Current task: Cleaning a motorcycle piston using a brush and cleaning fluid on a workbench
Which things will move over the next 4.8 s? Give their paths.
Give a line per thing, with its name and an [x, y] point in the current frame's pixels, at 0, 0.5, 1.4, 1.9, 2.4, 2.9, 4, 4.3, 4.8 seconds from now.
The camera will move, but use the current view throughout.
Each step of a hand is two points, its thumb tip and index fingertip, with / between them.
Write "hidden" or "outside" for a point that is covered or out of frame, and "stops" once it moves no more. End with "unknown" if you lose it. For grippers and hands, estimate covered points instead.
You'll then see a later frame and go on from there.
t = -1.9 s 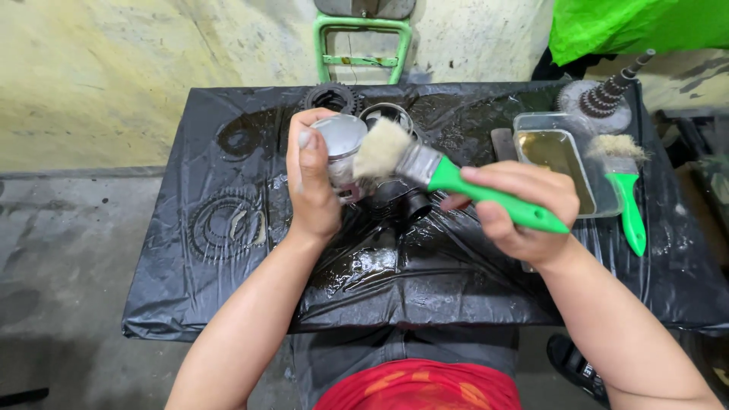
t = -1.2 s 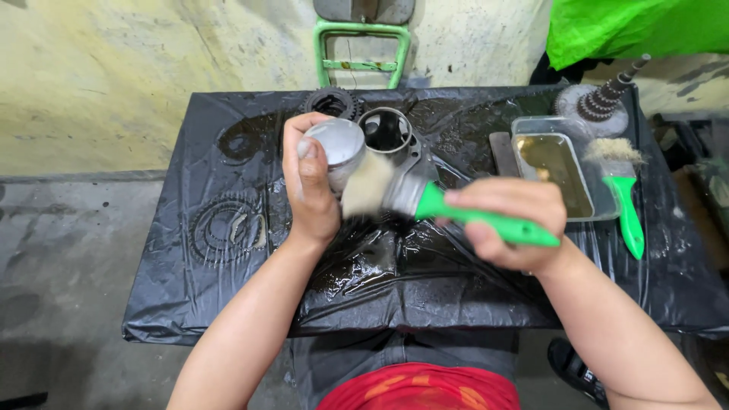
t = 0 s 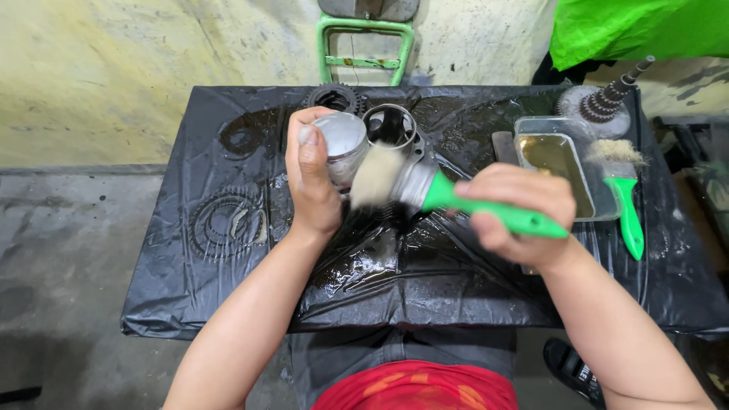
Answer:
silver motorcycle piston: [341, 148] [338, 146] [337, 147] [339, 148] [345, 154] [327, 152] [336, 124] stops
green-handled paintbrush: [449, 196] [445, 192] [444, 190] [441, 196] [456, 168] [439, 209] [449, 184] [450, 187] [453, 178]
left hand: [307, 134]/[332, 116] [305, 135]/[327, 116] [310, 134]/[332, 117] [311, 137]/[332, 119] [325, 141]/[344, 117] [267, 120]/[329, 113] [290, 129]/[340, 98] [295, 119]/[330, 84] [356, 154]/[335, 86]
right hand: [467, 219]/[456, 202] [464, 213]/[457, 195] [462, 213]/[451, 189] [464, 220]/[450, 194] [482, 188]/[466, 166] [459, 230]/[447, 215] [468, 212]/[460, 188] [468, 216]/[459, 190] [472, 210]/[465, 183]

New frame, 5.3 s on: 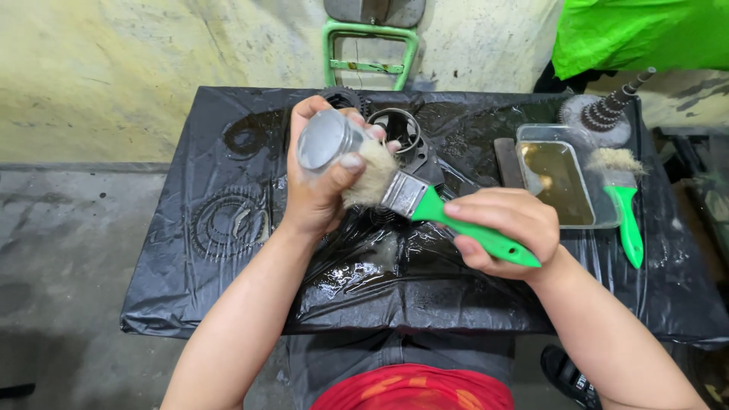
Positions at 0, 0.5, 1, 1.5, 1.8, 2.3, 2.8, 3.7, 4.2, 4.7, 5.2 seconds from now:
silver motorcycle piston: [331, 143] [339, 138] [358, 129] [340, 137] [343, 140] [337, 137] [341, 142] [336, 147] [340, 150] [322, 131] [337, 123]
green-handled paintbrush: [437, 210] [443, 188] [444, 202] [456, 181] [458, 182] [436, 209] [451, 182] [450, 184] [439, 213] [518, 149] [513, 150]
left hand: [363, 160]/[329, 103] [294, 161]/[334, 109] [317, 132]/[335, 98] [344, 167]/[348, 96] [326, 166]/[353, 105] [293, 162]/[346, 102] [306, 169]/[340, 99] [301, 143]/[337, 110] [303, 143]/[344, 111] [367, 147]/[322, 104] [367, 161]/[319, 91]
right hand: [456, 236]/[447, 215] [457, 220]/[453, 194] [467, 235]/[455, 209] [478, 210]/[464, 186] [477, 212]/[466, 187] [453, 237]/[443, 217] [468, 213]/[458, 186] [472, 210]/[455, 186] [465, 234]/[446, 209] [552, 168]/[530, 146] [547, 170]/[526, 145]

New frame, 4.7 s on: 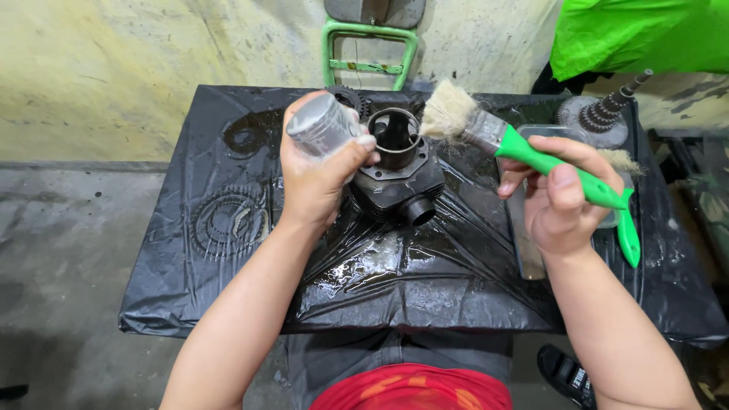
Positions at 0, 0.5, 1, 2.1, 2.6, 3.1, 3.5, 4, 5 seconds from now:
silver motorcycle piston: [326, 129] [342, 121] [342, 117] [360, 125] [359, 128] [356, 129] [358, 129] [347, 124] [354, 145]
green-handled paintbrush: [521, 149] [516, 150] [488, 170] [439, 192] [424, 204] [423, 195] [433, 183] [425, 193] [477, 174]
left hand: [370, 146]/[326, 102] [371, 159]/[323, 89] [316, 136]/[347, 105] [345, 136]/[337, 103] [337, 136]/[335, 103] [338, 137]/[332, 100] [342, 139]/[326, 99] [339, 131]/[323, 95] [392, 185]/[352, 103]
right hand: [555, 168]/[533, 146] [550, 170]/[529, 145] [519, 188]/[499, 164] [452, 216]/[447, 195] [440, 228]/[430, 217] [436, 225]/[426, 204] [451, 214]/[434, 181] [440, 216]/[428, 204] [510, 208]/[497, 174]

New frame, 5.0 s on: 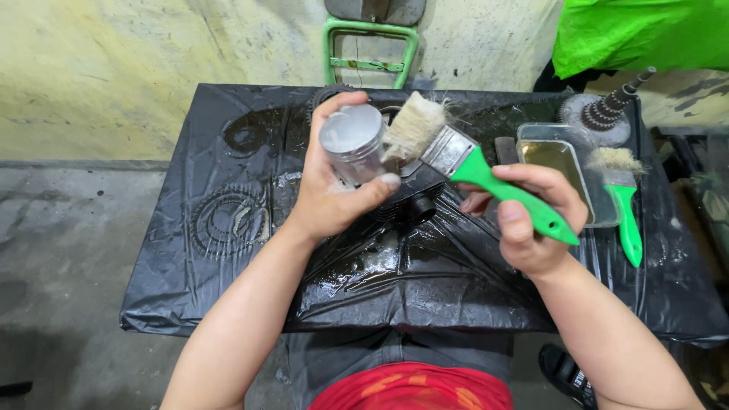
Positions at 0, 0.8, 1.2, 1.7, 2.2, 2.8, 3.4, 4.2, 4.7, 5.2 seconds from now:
silver motorcycle piston: [354, 143] [355, 149] [383, 172] [382, 170] [389, 177] [377, 170] [364, 146] [378, 171] [342, 160] [340, 150]
green-handled paintbrush: [477, 172] [480, 164] [514, 172] [484, 182] [498, 171] [481, 193] [524, 159] [504, 153] [508, 163] [494, 174]
left hand: [392, 183]/[352, 100] [394, 177]/[337, 97] [401, 177]/[384, 134] [385, 167]/[379, 128] [399, 173]/[392, 134] [407, 183]/[382, 134] [384, 158]/[360, 150] [405, 190]/[381, 139] [312, 155]/[348, 124] [317, 161]/[345, 118]
right hand: [511, 206]/[498, 172] [524, 177]/[494, 158] [574, 198]/[535, 165] [508, 186]/[493, 175] [520, 177]/[506, 166] [504, 195]/[491, 185] [558, 158]/[541, 152] [533, 154]/[516, 143] [540, 165]/[522, 153] [526, 185]/[509, 165]

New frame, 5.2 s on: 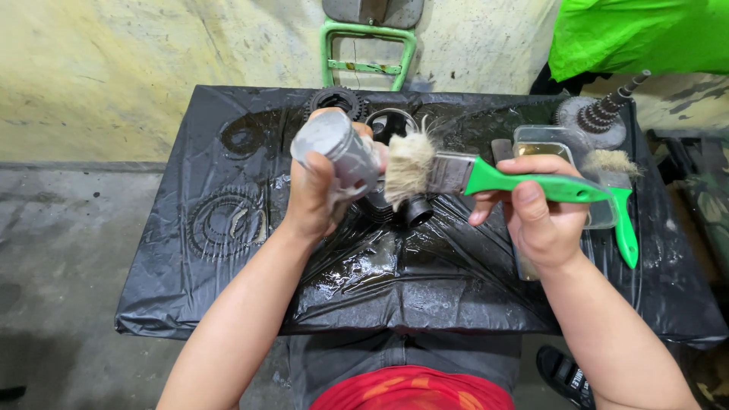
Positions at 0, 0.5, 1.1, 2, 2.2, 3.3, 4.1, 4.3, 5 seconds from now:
silver motorcycle piston: [338, 154] [363, 169] [381, 172] [378, 161] [385, 166] [360, 180] [370, 177] [366, 174] [379, 175]
green-handled paintbrush: [492, 178] [476, 204] [463, 204] [474, 191] [490, 185] [492, 178] [474, 196] [486, 178] [464, 202]
left hand: [315, 166]/[343, 122] [349, 195]/[387, 144] [318, 156]/[400, 138] [339, 148]/[392, 120] [353, 149]/[390, 121] [302, 132]/[403, 139] [355, 156]/[387, 135] [379, 181]/[379, 122] [328, 165]/[397, 136]
right hand: [523, 189]/[506, 169] [507, 217]/[488, 197] [490, 210]/[473, 198] [503, 199]/[483, 185] [518, 187]/[498, 177] [525, 185]/[500, 174] [510, 195]/[487, 185] [524, 182]/[494, 169] [486, 206]/[467, 196]

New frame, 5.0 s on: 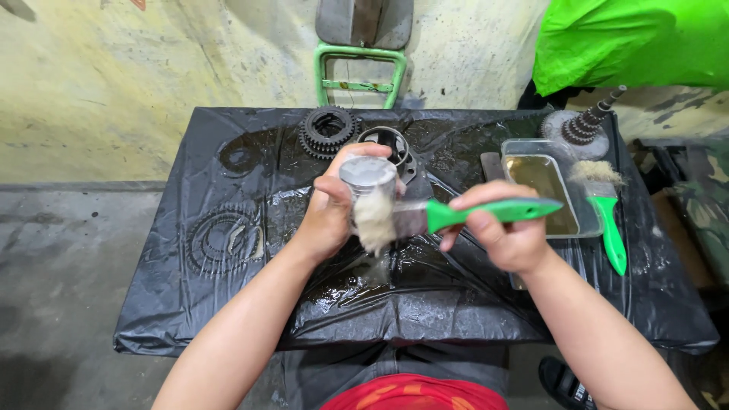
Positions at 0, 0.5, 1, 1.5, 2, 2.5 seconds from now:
silver motorcycle piston: [369, 190] [369, 194] [371, 189] [364, 193] [371, 188] [385, 212]
green-handled paintbrush: [450, 214] [474, 192] [453, 218] [477, 193] [513, 161] [479, 202]
left hand: [319, 183]/[385, 153] [319, 186]/[387, 150] [325, 183]/[388, 155] [312, 177]/[385, 150] [405, 230]/[390, 153] [410, 229]/[400, 181]
right hand: [471, 218]/[453, 208] [502, 201]/[481, 187] [472, 223]/[456, 214] [504, 200]/[483, 188] [550, 165]/[526, 155] [509, 193]/[492, 192]

